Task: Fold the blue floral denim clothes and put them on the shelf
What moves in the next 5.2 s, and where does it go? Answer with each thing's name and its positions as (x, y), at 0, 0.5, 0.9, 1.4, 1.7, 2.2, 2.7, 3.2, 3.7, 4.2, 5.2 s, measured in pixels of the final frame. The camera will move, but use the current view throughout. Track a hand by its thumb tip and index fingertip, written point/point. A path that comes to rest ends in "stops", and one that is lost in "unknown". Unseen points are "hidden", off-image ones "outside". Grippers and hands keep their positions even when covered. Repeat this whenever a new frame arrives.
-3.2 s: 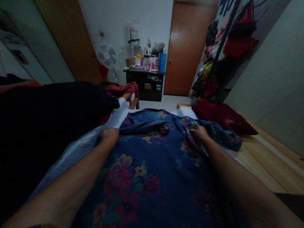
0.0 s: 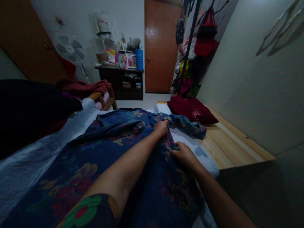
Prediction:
blue floral denim shirt: (134, 153) (134, 156) (132, 159) (132, 160) (134, 156) (135, 154) (135, 154) (135, 155) (135, 155) (133, 154) (131, 158)
left hand: (166, 126)/(168, 125) (172, 134)/(169, 126) (170, 146)/(165, 135) (152, 157)/(151, 146) (150, 153)/(150, 150) (150, 149)/(150, 147) (148, 143)/(144, 134) (167, 147)/(164, 136) (130, 150)/(128, 139) (115, 151)/(111, 142) (128, 193)/(131, 176)
right hand: (172, 151)/(173, 149) (180, 161)/(180, 155) (184, 166)/(184, 167) (171, 145)/(175, 144) (165, 128)/(169, 128) (167, 127)/(169, 127) (168, 127)/(170, 127) (168, 128)/(170, 127) (168, 128)/(170, 127) (167, 138)/(170, 139) (177, 153)/(178, 154)

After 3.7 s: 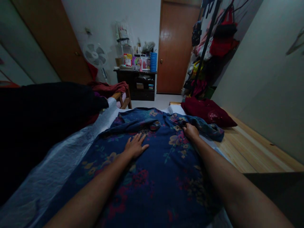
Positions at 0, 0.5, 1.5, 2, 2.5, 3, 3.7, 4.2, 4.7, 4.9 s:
left hand: (148, 145)/(145, 135) (135, 145)/(131, 137) (148, 182)/(150, 168) (186, 186)/(186, 165) (175, 211)/(179, 186) outside/(201, 202) (183, 163)/(183, 149) (169, 130)/(171, 126) (169, 122)/(166, 117) (170, 123)/(166, 119)
right hand: (183, 127)/(184, 127) (183, 137)/(185, 139) (193, 152)/(194, 153) (194, 155)/(196, 154) (203, 178)/(206, 178) (215, 195)/(210, 185) (177, 136)/(176, 132) (175, 112)/(177, 111) (179, 111)/(178, 111) (178, 114)/(178, 114)

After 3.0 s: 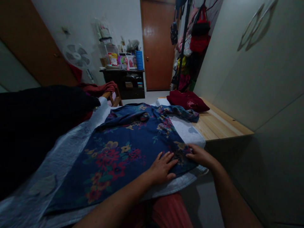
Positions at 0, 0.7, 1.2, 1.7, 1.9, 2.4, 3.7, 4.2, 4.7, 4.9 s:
blue floral denim shirt: (141, 138) (142, 136) (144, 135) stops
left hand: (176, 179)/(179, 161) (167, 141)/(167, 131) (156, 119)/(158, 116) (156, 113)/(153, 109) (157, 114)/(154, 111) (150, 110)/(150, 104) (149, 109)/(148, 106) (156, 112)/(154, 108) (157, 112)/(157, 109) (159, 113)/(157, 108)
right hand: (187, 155)/(185, 151) (162, 122)/(161, 120) (160, 103)/(162, 103) (164, 103)/(164, 103) (164, 106)/(164, 106) (155, 110)/(157, 113) (159, 105)/(157, 105) (161, 105)/(162, 106) (161, 108)/(163, 108) (166, 100)/(165, 100)

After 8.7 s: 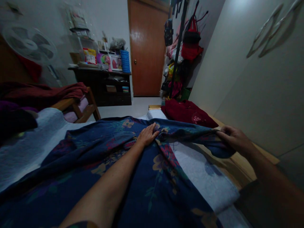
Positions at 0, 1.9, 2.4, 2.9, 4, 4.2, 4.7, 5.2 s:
blue floral denim shirt: (127, 170) (128, 170) (127, 170) hidden (130, 168) (130, 168) (129, 174) (127, 177)
left hand: (159, 132)/(156, 124) (159, 133)/(156, 124) (159, 133)/(156, 124) (157, 130)/(155, 124) (153, 132)/(154, 130) (153, 132)/(153, 128) (165, 155)/(160, 141) (142, 185)/(141, 165)
right hand: (216, 133)/(220, 137) (217, 123)/(216, 123) (221, 137)/(226, 140) unknown

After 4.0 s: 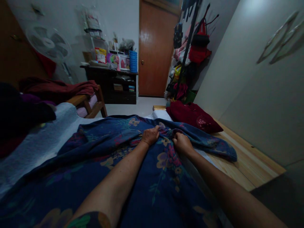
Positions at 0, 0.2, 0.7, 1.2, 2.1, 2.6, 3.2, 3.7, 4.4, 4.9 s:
blue floral denim shirt: (134, 165) (134, 164) (133, 170) (131, 172) (132, 177) (131, 178) (131, 178) (133, 171) (129, 175) (130, 172)
left hand: (158, 132)/(158, 129) (158, 131)/(158, 128) (168, 154)/(164, 141) (146, 180)/(145, 161) (114, 217)/(115, 189) outside/(107, 200) (103, 218)/(108, 195) (115, 151)/(114, 136) (79, 134)/(59, 122) (128, 145)/(128, 135)
right hand: (174, 139)/(174, 139) (169, 137)/(173, 140) (172, 135)/(173, 139) (171, 142)/(174, 142) (190, 179)/(188, 169) (165, 183)/(165, 171) (129, 159)/(128, 156) (129, 159)/(128, 156) (129, 158)/(127, 155) (132, 157)/(128, 155)

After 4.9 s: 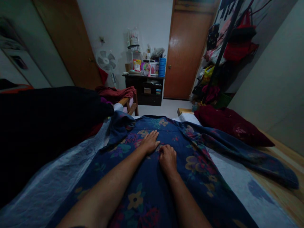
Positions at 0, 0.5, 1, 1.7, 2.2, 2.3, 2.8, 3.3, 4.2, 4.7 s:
left hand: (159, 142)/(158, 134) (157, 130)/(154, 125) (154, 124)/(147, 120) (151, 123)/(144, 119) (151, 124)/(150, 122) (156, 130)/(154, 126) (147, 133)/(142, 127) (143, 143)/(141, 136) (145, 152)/(143, 144) (148, 150)/(141, 142)

